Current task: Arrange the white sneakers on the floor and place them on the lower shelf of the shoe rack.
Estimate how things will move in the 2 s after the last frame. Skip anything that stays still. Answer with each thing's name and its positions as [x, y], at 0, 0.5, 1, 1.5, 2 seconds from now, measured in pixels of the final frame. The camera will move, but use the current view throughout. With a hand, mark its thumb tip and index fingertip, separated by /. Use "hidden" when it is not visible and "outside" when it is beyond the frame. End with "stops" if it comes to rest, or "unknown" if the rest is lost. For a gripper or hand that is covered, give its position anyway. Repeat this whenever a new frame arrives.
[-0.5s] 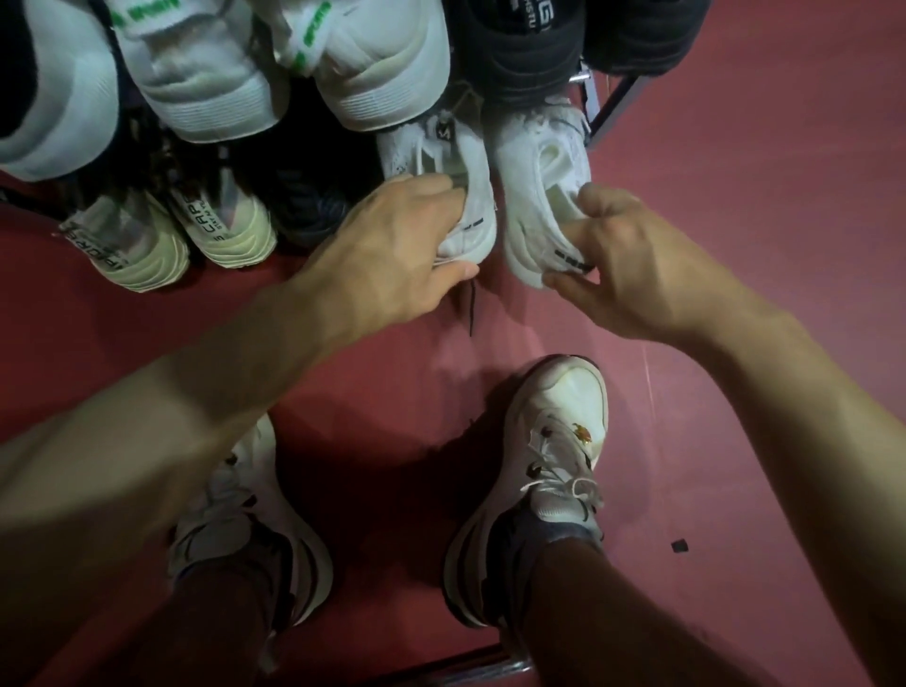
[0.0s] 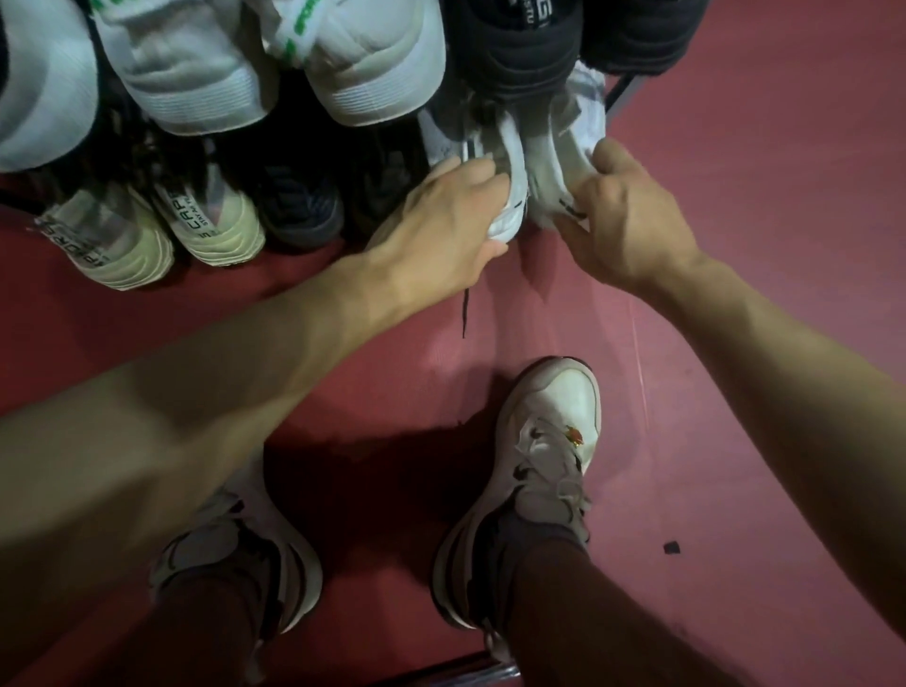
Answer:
left hand: [507, 252]/[488, 220] [479, 218]/[475, 205] [497, 215]/[461, 193] [506, 199]/[448, 208] [484, 230]/[475, 204]
right hand: [562, 213]/[585, 205] [558, 187]/[575, 171] [569, 194]/[590, 207] [585, 188]/[604, 197] [543, 201]/[557, 204]

